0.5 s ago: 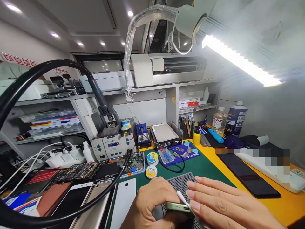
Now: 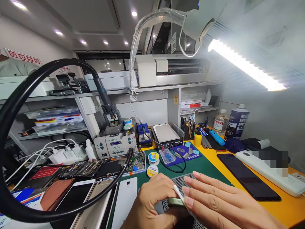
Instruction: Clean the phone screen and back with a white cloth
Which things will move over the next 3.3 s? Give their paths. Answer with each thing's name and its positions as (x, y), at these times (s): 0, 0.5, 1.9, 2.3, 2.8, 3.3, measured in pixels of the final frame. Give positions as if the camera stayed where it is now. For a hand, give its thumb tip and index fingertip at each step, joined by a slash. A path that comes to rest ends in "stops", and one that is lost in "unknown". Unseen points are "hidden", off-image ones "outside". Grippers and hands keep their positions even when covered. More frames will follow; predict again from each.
light green smartphone: (175, 203) (178, 199) (171, 213) (158, 213) (161, 209) (164, 213)
white cleaning cloth: (179, 193) (185, 190) (182, 208) (163, 211) (169, 212) (184, 205)
left hand: (188, 208)/(184, 213) (186, 201)/(187, 207) (171, 224)/(175, 212) (156, 218)/(162, 222) (141, 220)/(154, 212) outside/(153, 221)
right hand: (205, 218)/(180, 206) (207, 213)/(184, 200) (203, 223)/(189, 218) (184, 227)/(166, 215) outside/(172, 222) outside/(185, 212)

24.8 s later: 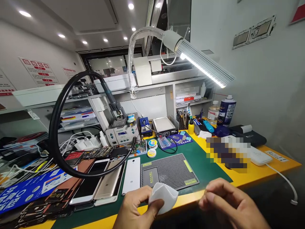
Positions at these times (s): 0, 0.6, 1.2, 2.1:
small translucent white pouch: (163, 197) (171, 216) outside (173, 222)
left hand: (164, 199)/(161, 208) (166, 215)/outside outside (176, 220)/outside
right hand: (207, 189)/(205, 190) (207, 199)/(217, 216) outside/(192, 212) (197, 192)/(190, 194)

